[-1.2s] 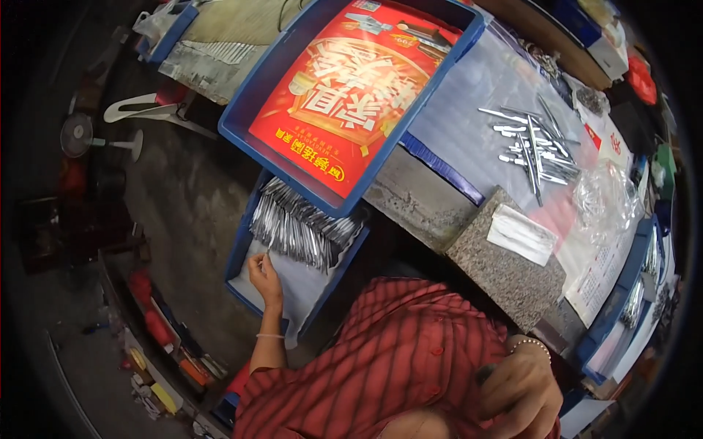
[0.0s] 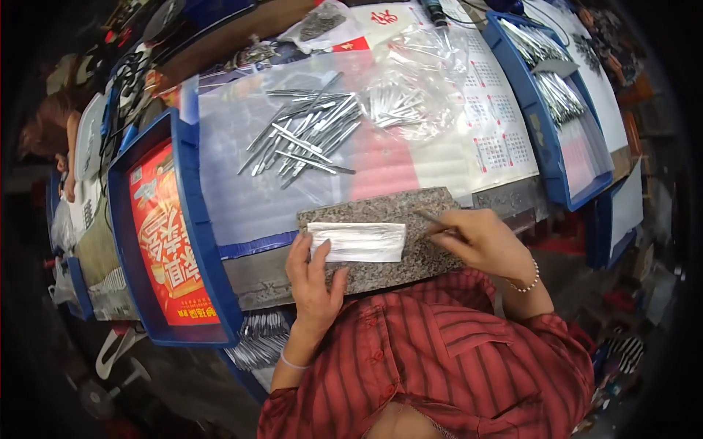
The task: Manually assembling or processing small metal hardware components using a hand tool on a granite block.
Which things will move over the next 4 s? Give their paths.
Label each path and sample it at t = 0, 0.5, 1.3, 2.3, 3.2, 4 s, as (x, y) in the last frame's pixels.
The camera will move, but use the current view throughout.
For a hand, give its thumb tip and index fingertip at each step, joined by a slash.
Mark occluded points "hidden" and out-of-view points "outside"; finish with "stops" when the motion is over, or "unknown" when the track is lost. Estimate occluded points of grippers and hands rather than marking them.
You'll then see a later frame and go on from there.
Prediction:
thin dark hand tool: (435, 222) (461, 223) (505, 203) (506, 215) (488, 211) (491, 204)
slim metal rod: hidden hidden hidden (329, 164) (280, 224) (454, 236)
left hand: (341, 269)/(325, 243) (353, 279)/(318, 245) (261, 269)/(240, 244) (310, 170)/(311, 160) (273, 246)/(270, 236) (352, 278)/(345, 269)
right hand: (441, 233)/(440, 224) (450, 248)/(460, 224) (479, 223)/(476, 214) (490, 233)/(486, 231) (465, 235)/(459, 232) (455, 228)/(447, 228)

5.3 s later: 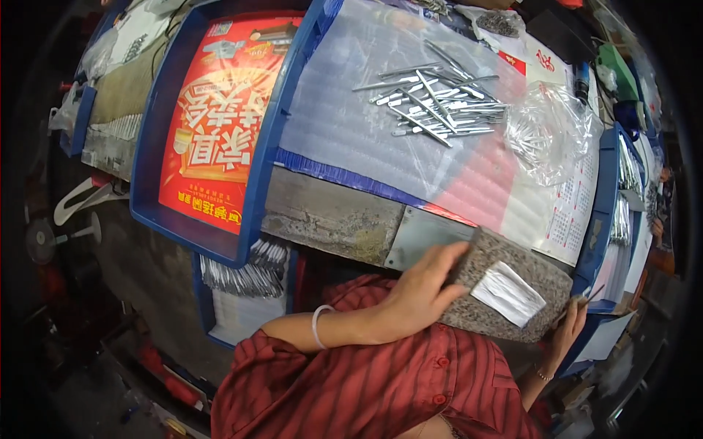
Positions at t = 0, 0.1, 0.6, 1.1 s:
granite block with white pad: (505, 288) (511, 297) (508, 295) (460, 255)
thin dark hand tool: (591, 296) (589, 292) (575, 272) (557, 248)
left hand: (459, 286)/(462, 241) (477, 294)/(483, 252) (464, 287)/(470, 245) (400, 250)/(396, 211)
right hand: (573, 305)/(571, 298) (576, 317)/(574, 311) (569, 314)/(567, 312) (541, 259)/(537, 254)

